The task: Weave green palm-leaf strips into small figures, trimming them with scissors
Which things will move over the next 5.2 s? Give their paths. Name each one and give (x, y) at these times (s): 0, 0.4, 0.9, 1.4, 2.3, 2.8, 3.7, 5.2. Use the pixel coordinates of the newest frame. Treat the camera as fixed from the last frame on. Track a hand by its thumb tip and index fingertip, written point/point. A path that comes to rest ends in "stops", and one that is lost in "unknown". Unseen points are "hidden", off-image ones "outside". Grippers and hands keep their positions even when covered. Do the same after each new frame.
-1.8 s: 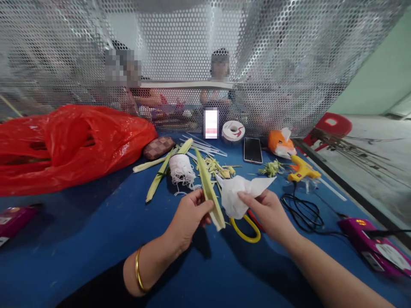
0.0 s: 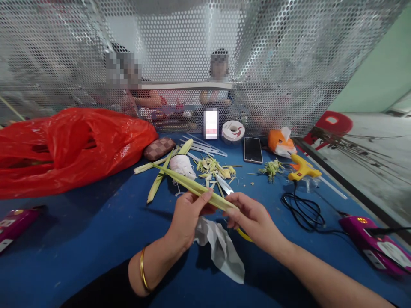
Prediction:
green palm-leaf strip: (199, 189) (209, 187) (221, 209) (222, 212) (206, 195) (200, 188) (197, 190) (200, 185)
red and yellow scissors: (233, 198) (233, 198) (233, 198) (233, 198) (242, 198) (240, 194) (235, 205) (241, 191)
left hand: (214, 190)/(213, 191) (218, 200)/(209, 215) (216, 204)/(219, 206) (226, 213)/(224, 218) (208, 192)/(208, 198) (202, 188)/(203, 192) (202, 185)/(202, 188) (206, 183)/(207, 188)
right hand: (228, 206)/(225, 205) (234, 199)/(231, 202) (229, 205)/(230, 208) (228, 205)/(229, 211) (252, 207)/(246, 188) (239, 207)/(239, 200) (231, 220)/(229, 193) (255, 205)/(245, 187)

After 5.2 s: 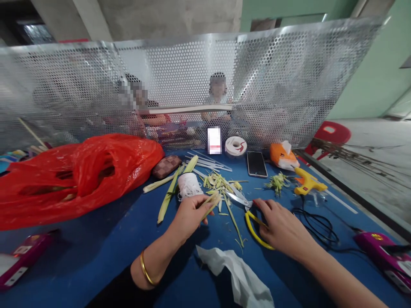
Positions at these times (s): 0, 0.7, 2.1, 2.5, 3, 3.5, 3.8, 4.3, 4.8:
green palm-leaf strip: (211, 204) (210, 202) (211, 217) (211, 218) (211, 220) (210, 221) (212, 220) (212, 220) (215, 218)
red and yellow scissors: (250, 209) (262, 217) (256, 233) (254, 234) (251, 234) (250, 233) stops
left hand: (216, 202)/(217, 207) (212, 201)/(214, 205) (222, 205)/(219, 214) (222, 205)/(219, 213) (222, 208)/(220, 215) (222, 209)/(219, 215) (224, 209)/(220, 217) (222, 211)/(219, 217) (222, 212)/(219, 220)
right hand: (266, 222)/(254, 203) (254, 221)/(248, 202) (244, 241)/(246, 237) (245, 241)/(248, 241) (243, 242)/(244, 237) (244, 240)/(239, 229) (241, 243)/(237, 221) (243, 238)/(237, 224) (241, 238)/(239, 221)

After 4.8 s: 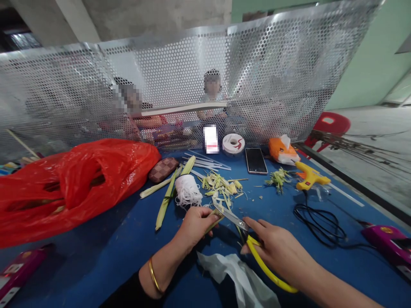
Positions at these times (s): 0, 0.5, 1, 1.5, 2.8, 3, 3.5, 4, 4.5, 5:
green palm-leaf strip: (215, 221) (208, 209) (195, 197) (198, 201) (204, 201) (203, 201) (201, 203) (201, 202) (197, 203) (197, 198)
red and yellow scissors: (251, 237) (257, 213) (248, 212) stops
left hand: (222, 214)/(219, 223) (215, 204)/(214, 209) (209, 171)/(206, 170) (207, 170)/(203, 170) (206, 169)/(209, 171) (205, 169)/(208, 171) (204, 170)/(206, 173) (208, 172)/(209, 174) (204, 171)/(204, 176) (203, 169)/(203, 176)
right hand: (244, 241)/(241, 222) (256, 217)/(254, 201) (240, 205)/(236, 198) (203, 169)/(210, 174) (208, 165)/(210, 170) (208, 165)/(210, 170) (208, 167)/(209, 171) (206, 167)/(208, 173) stops

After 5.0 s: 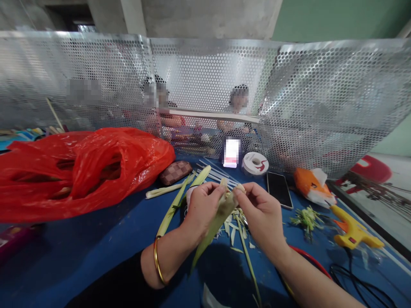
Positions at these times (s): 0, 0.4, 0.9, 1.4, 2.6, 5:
green palm-leaf strip: (217, 221) (224, 216) (220, 214) (220, 210) (231, 197) (234, 185)
split palm-leaf piece: hidden hidden hidden hidden (253, 172) (258, 244)
left hand: (230, 186)/(227, 195) (237, 192)/(235, 198) (231, 187)/(228, 194) (229, 184)/(226, 190) (242, 194)/(234, 193) (243, 194)/(237, 198)
right hand: (235, 189)/(236, 197) (245, 181)/(244, 188) (233, 191)/(241, 204) (229, 195)/(232, 202) (236, 188)/(236, 191) unknown

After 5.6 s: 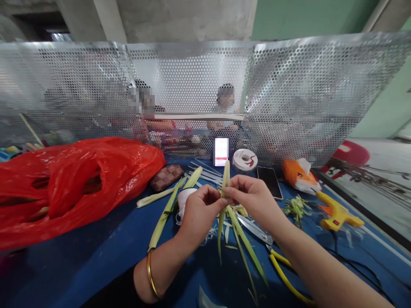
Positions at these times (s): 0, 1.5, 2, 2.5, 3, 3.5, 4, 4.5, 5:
green palm-leaf strip: (223, 205) (224, 214) (220, 216) (219, 222) (222, 223) (220, 222) (222, 215) stops
left hand: (232, 198)/(222, 201) (224, 191)/(221, 193) (224, 189)/(222, 194) (224, 190)/(222, 194) (221, 187)/(222, 191) (220, 189)/(218, 193) (220, 191)/(219, 197) (216, 193)/(217, 197) (220, 195)/(220, 199)
right hand: (223, 188)/(229, 193) (220, 192)/(226, 197) (217, 194)/(224, 199) (219, 194)/(226, 201) (221, 188)/(225, 196) (220, 189)/(225, 196) (220, 186)/(224, 194) (221, 190)/(227, 200) (223, 187)/(228, 197)

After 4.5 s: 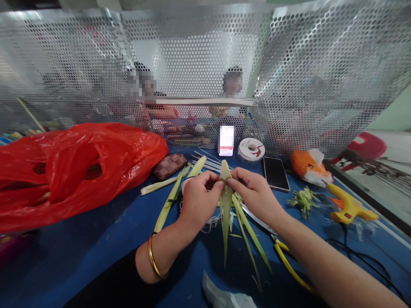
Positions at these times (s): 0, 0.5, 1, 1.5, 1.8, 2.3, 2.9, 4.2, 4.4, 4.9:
green palm-leaf strip: (225, 205) (225, 205) (223, 206) (221, 210) (219, 206) (223, 191) (229, 181) (290, 169) (231, 196) (221, 197)
left hand: (222, 182)/(223, 186) (225, 184)/(225, 188) (219, 181)/(222, 183) (215, 175)/(215, 176) (211, 174)/(211, 173) (218, 177)/(218, 180) (213, 173)/(211, 178) (219, 175)/(216, 180) (226, 177)/(224, 182) (221, 179)/(220, 185)
right hand: (227, 179)/(233, 189) (229, 176)/(234, 187) (226, 180)/(229, 191) (220, 185)/(224, 187) (216, 196)/(220, 197) (225, 182)/(224, 187) (234, 179)/(230, 184) (293, 175)/(283, 173) (231, 183)/(234, 189) (232, 192)/(239, 194)

